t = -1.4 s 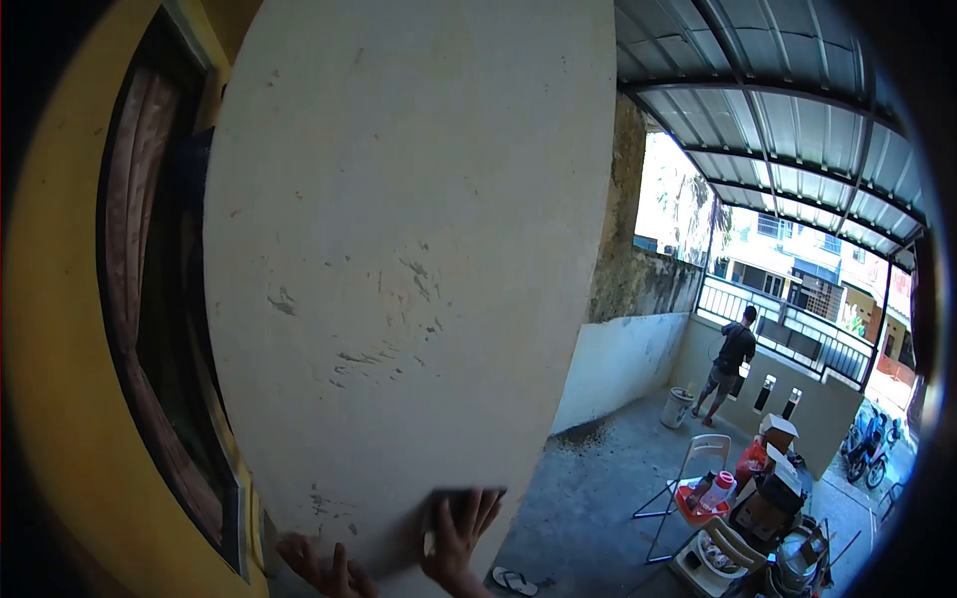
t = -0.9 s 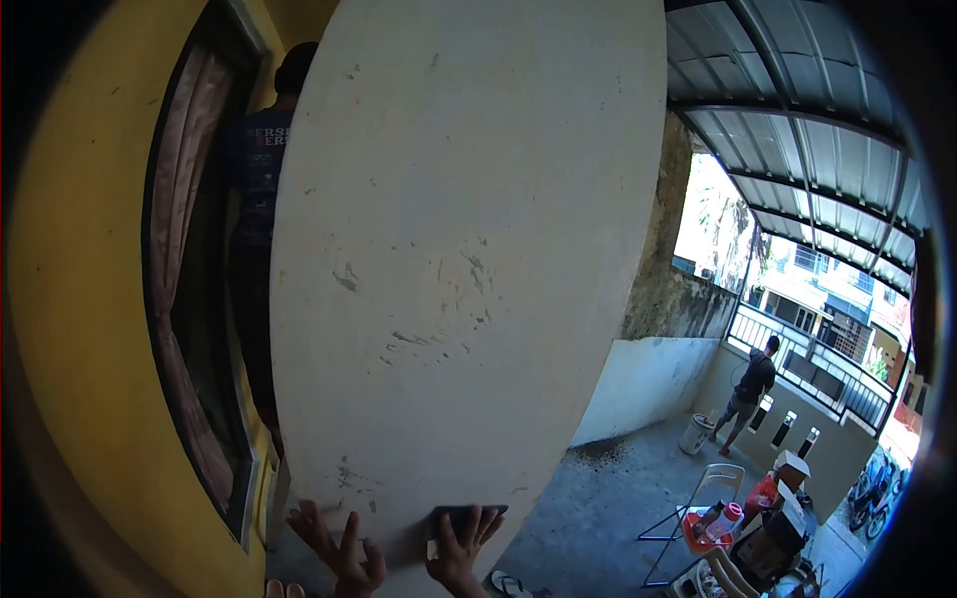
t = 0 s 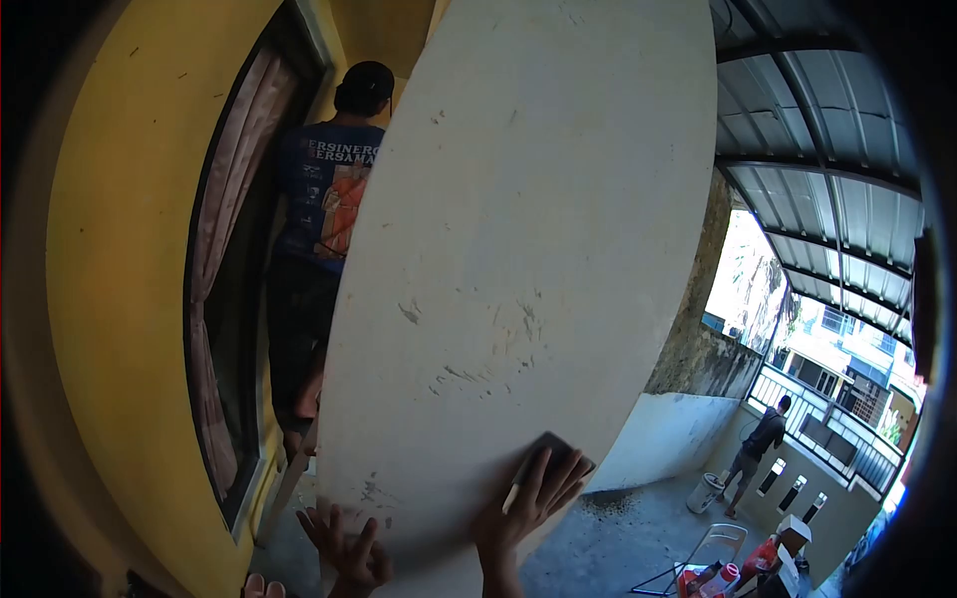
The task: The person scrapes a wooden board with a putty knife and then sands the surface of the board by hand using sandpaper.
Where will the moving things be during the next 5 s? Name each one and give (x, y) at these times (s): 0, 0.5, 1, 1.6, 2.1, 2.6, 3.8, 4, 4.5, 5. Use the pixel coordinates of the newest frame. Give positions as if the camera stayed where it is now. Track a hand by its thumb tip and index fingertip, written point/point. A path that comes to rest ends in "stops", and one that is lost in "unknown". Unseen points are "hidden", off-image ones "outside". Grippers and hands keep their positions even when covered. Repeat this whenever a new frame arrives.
dark gray sandpaper sheet: (550, 472) (506, 518) (570, 438) (538, 450) (518, 458) (487, 492) (502, 471) (539, 474) (504, 541) (515, 533)
left hand: (381, 541)/(374, 512) (377, 555)/(368, 522) (371, 549)/(357, 516) (374, 556)/(355, 528) (386, 553)/(367, 515) (382, 541)/(363, 507) (368, 539)/(344, 506) (388, 538)/(362, 504) (393, 541)/(359, 510) (407, 541)/(379, 510)
right hand: (486, 501)/(521, 473) (475, 515)/(506, 493) (511, 475)/(544, 444) (479, 505)/(506, 469) (454, 501)/(479, 463) (456, 500)/(478, 458) (454, 512)/(481, 474) (483, 502)/(508, 468) (469, 537)/(499, 513) (488, 533)/(521, 508)

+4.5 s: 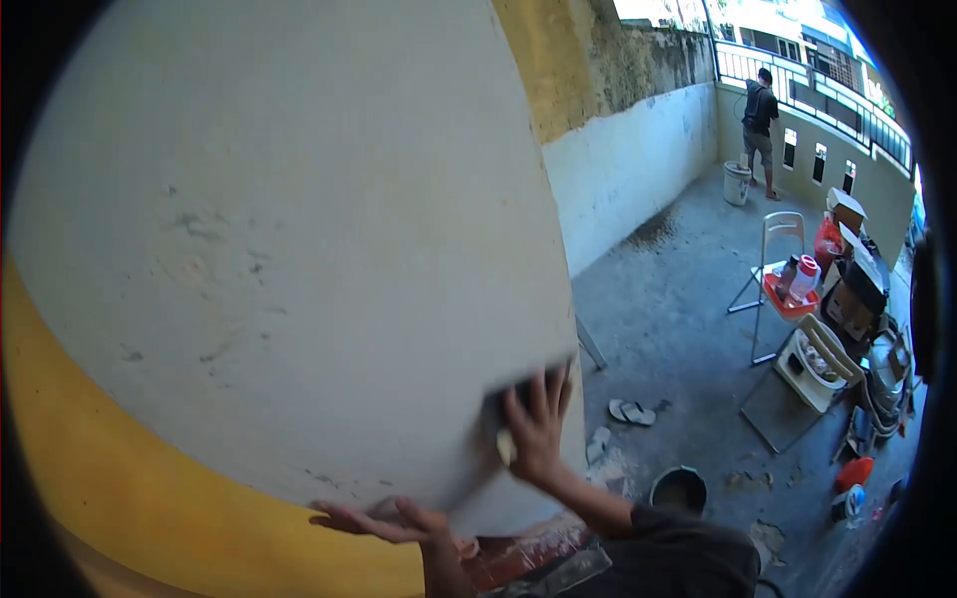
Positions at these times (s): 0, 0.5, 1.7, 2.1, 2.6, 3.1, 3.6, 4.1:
dark gray sandpaper sheet: (526, 401) (533, 382) (534, 431) (600, 526) (553, 543) outside (632, 577) (639, 557)
left hand: (392, 497)/(329, 498) (406, 487)/(340, 487) (414, 482)/(345, 488) (542, 545)/(519, 514) (552, 547)/(544, 553) outside (629, 577)/(622, 573) (571, 577)/(569, 569)
right hand: (488, 417)/(493, 376) (504, 401)/(517, 351) (516, 458)/(527, 421) (603, 527)/(598, 515) (657, 530)/(661, 522) (693, 540)/(683, 547) (664, 559)/(648, 563) (637, 551)/(629, 552)

